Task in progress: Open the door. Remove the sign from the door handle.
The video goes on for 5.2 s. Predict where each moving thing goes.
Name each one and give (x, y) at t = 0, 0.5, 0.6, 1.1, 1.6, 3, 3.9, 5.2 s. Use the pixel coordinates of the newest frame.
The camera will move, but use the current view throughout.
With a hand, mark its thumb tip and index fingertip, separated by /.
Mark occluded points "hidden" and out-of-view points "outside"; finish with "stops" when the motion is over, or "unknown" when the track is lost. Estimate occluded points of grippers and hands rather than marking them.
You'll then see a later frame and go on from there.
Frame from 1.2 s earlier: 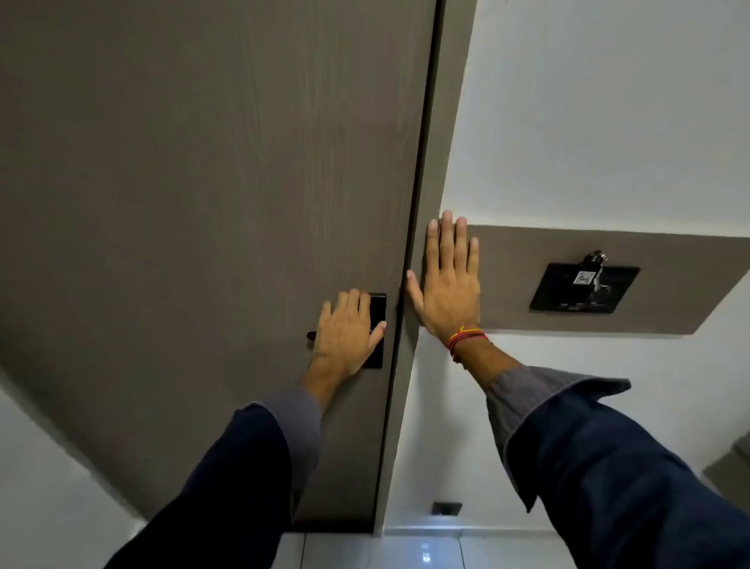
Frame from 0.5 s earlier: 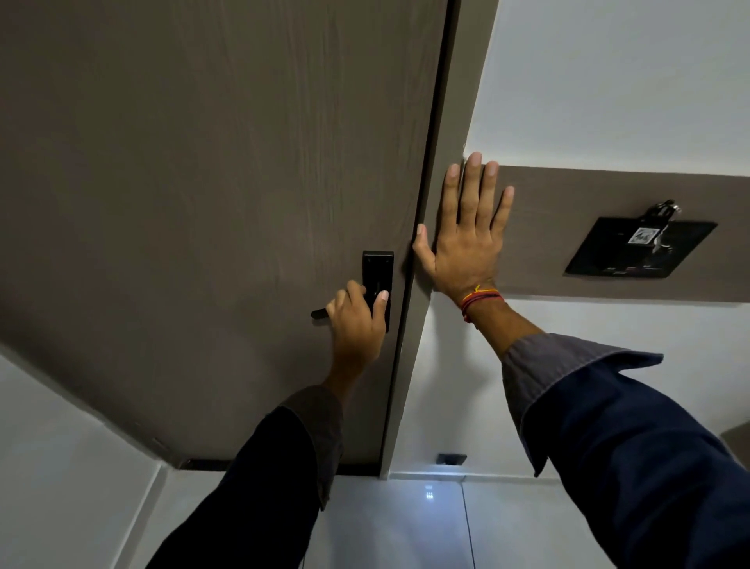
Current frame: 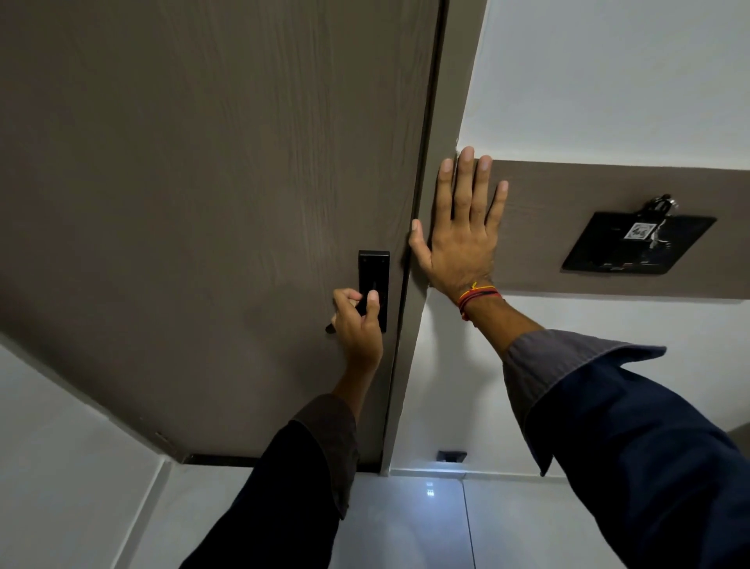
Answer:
brown wooden door with black lever handle: (240, 217) (228, 226) (220, 225) (223, 231) (227, 263) (154, 419) (145, 428) (332, 452)
white do-not-disturb sign: hidden hidden hidden (467, 358) (467, 358) (467, 358) (373, 516) (544, 394)
left hand: (368, 294)/(361, 303) (381, 313)/(361, 319) (381, 319)/(355, 325) (379, 338)/(342, 341) (377, 371)/(328, 362) outside outside (555, 402)/(544, 394)
right hand: (421, 210)/(456, 162) (426, 219)/(459, 167) (426, 221)/(457, 169) (443, 237)/(462, 175) (453, 270)/(472, 207) (429, 286)/(441, 223) (299, 444)/(305, 438) (555, 373)/(554, 367)

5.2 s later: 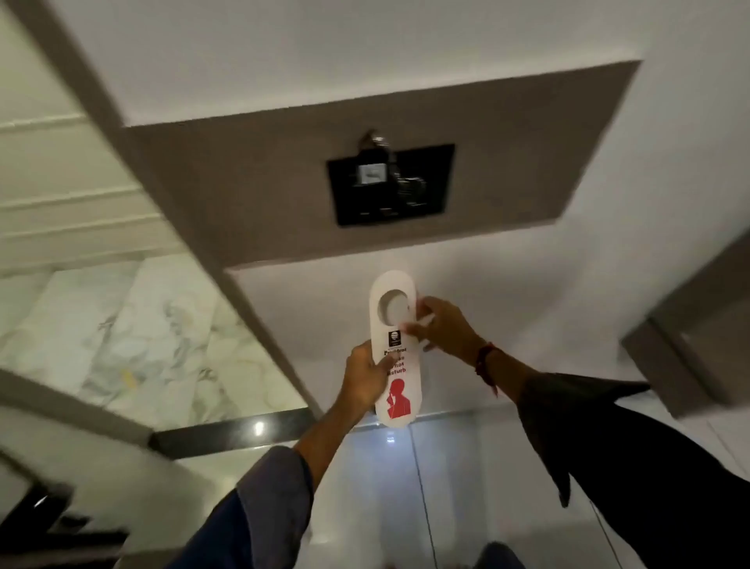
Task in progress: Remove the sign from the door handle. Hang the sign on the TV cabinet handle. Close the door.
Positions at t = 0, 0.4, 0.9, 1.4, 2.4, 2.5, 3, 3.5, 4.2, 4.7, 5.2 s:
brown wooden door with black lever handle: (76, 469) (76, 469) (76, 469) (76, 469) (76, 469) (76, 469) outside outside outside (18, 236) (30, 232)
white do-not-disturb sign: (395, 348) (605, 377) outside (741, 394) hidden hidden hidden hidden hidden hidden hidden
left hand: (397, 355)/(395, 349) (609, 372)/(612, 374) outside outside (491, 354)/(466, 323) (425, 371)/(394, 342) outside (15, 552)/outside (175, 337)/(140, 326) (220, 303)/(183, 298) (224, 290)/(206, 283)
right hand: (401, 327)/(410, 321) (648, 388)/(641, 382) outside outside (513, 327)/(503, 306) (445, 336)/(434, 314) outside outside (161, 288)/(118, 214) (203, 215)/(164, 167) (212, 223)/(187, 176)

